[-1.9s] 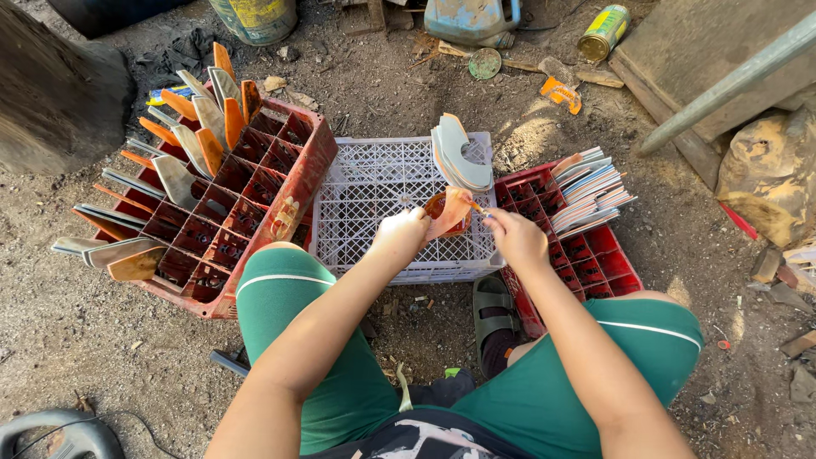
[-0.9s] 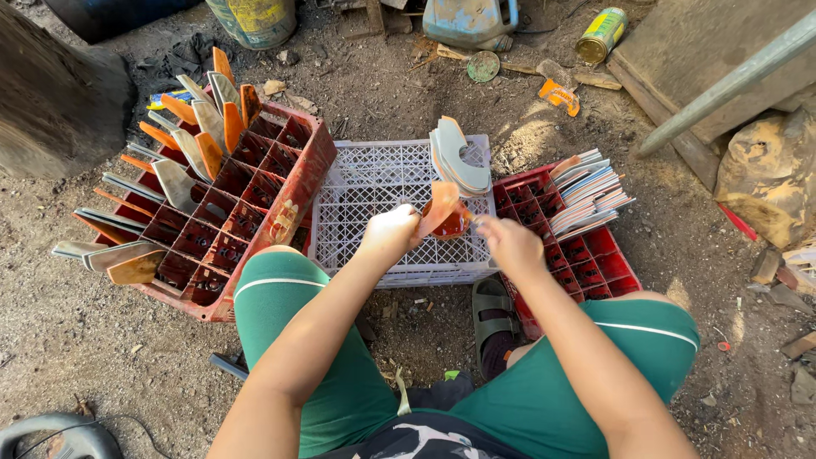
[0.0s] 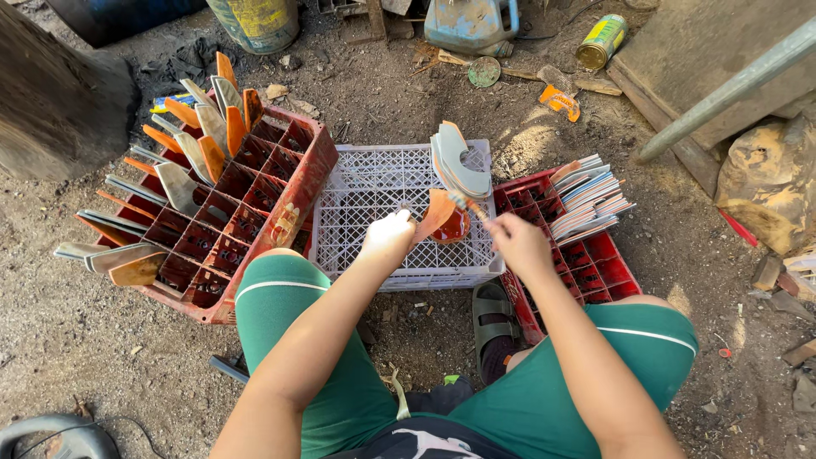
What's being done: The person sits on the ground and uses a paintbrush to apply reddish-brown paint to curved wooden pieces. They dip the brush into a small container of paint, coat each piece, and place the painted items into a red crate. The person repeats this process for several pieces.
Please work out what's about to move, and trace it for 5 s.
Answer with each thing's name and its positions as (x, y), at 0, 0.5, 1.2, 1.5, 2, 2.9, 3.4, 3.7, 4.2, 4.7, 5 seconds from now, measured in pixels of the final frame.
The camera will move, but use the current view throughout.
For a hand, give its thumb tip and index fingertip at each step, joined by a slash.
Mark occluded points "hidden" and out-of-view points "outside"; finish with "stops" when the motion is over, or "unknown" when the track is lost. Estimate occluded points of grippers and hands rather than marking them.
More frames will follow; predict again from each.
curved orange wooden piece: (432, 218) (438, 225) (441, 230) (439, 232) (435, 226) (431, 227) (416, 213) (417, 226) (423, 233) stops
small blue-handled paintbrush: (479, 214) (466, 234) (485, 228) (476, 231) (484, 223) (458, 241) (473, 219) (463, 224) (461, 223) (452, 230) (457, 229)
left hand: (411, 235)/(409, 231) (411, 239)/(412, 232) (411, 242)/(413, 235) (411, 240)/(412, 234) (407, 243)/(406, 236) (409, 244)/(404, 239) (422, 237)/(412, 221) (411, 226)/(426, 224) (413, 228)/(436, 228) stops
right hand: (489, 229)/(491, 235) (475, 241)/(481, 239) (485, 237)/(493, 233) (483, 236)/(492, 231) (487, 232)/(497, 228) (462, 252)/(473, 249) (479, 229)/(490, 229) (468, 232)/(479, 228) (461, 229)/(467, 226) (462, 237)/(468, 235) (462, 238)/(468, 232)

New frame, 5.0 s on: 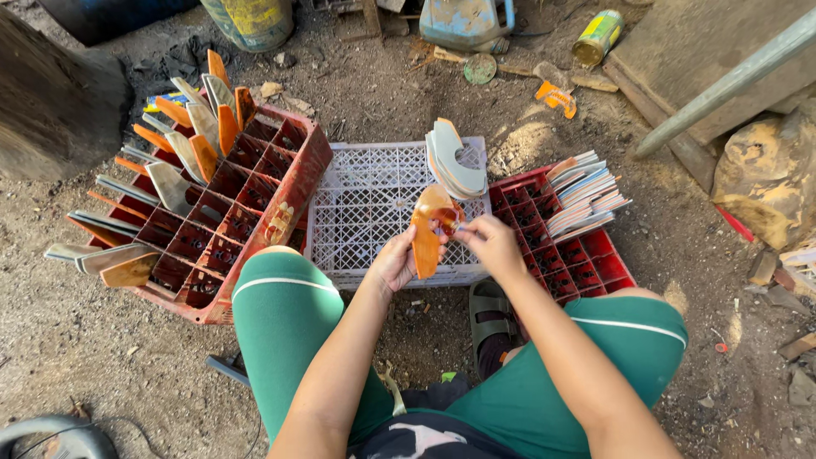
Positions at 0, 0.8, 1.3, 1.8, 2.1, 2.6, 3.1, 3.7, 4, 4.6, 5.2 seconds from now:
curved orange wooden piece: (422, 228) (421, 228) (424, 230) (426, 229) (421, 229) (416, 228) (419, 226) (418, 226) (423, 231) (419, 229) (405, 225)
small blue-handled paintbrush: (455, 224) (473, 209) (450, 223) (481, 210) (456, 222) (465, 215) (480, 205) (459, 225) (452, 225) (464, 213) (465, 220)
left hand: (411, 225)/(434, 225) (413, 227)/(433, 227) (416, 227)/(435, 229) (416, 229)/(437, 230) (412, 227)/(434, 226) (408, 227)/(429, 226) (408, 227)/(430, 227) (403, 222)/(430, 224) (410, 226)/(436, 227) (411, 229)/(432, 228) (394, 225)/(418, 221)
right hand: (461, 234)/(467, 227) (475, 218)/(482, 219) (460, 228)/(465, 225) (484, 216)/(492, 212) (469, 224)/(462, 230) (475, 226)/(476, 227) (480, 219)/(487, 215) (470, 237)/(475, 227) (463, 236)/(469, 227) (465, 227)/(472, 223) (471, 228)/(481, 225)

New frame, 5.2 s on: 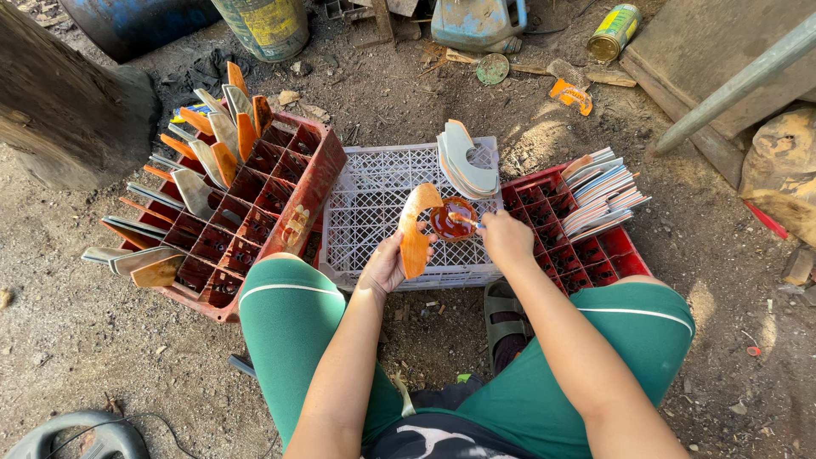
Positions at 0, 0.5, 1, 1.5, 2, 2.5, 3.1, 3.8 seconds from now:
curved orange wooden piece: (411, 228) (423, 227) (425, 226) (426, 228) (431, 233) (420, 227) (356, 221) (289, 219)
left hand: (400, 228)/(424, 225) (413, 230)/(434, 225) (417, 228)/(438, 224) (415, 227)/(436, 227) (421, 230)/(442, 232) (410, 228)/(433, 227) (349, 228)/(371, 211) (269, 234)/(309, 217)
right hand: (477, 231)/(487, 228) (479, 232)/(492, 225) (475, 233)/(486, 226) (478, 232)/(483, 226) (468, 241)/(470, 234) (480, 226)/(487, 221) (459, 222)/(483, 219) (462, 214)/(487, 209)

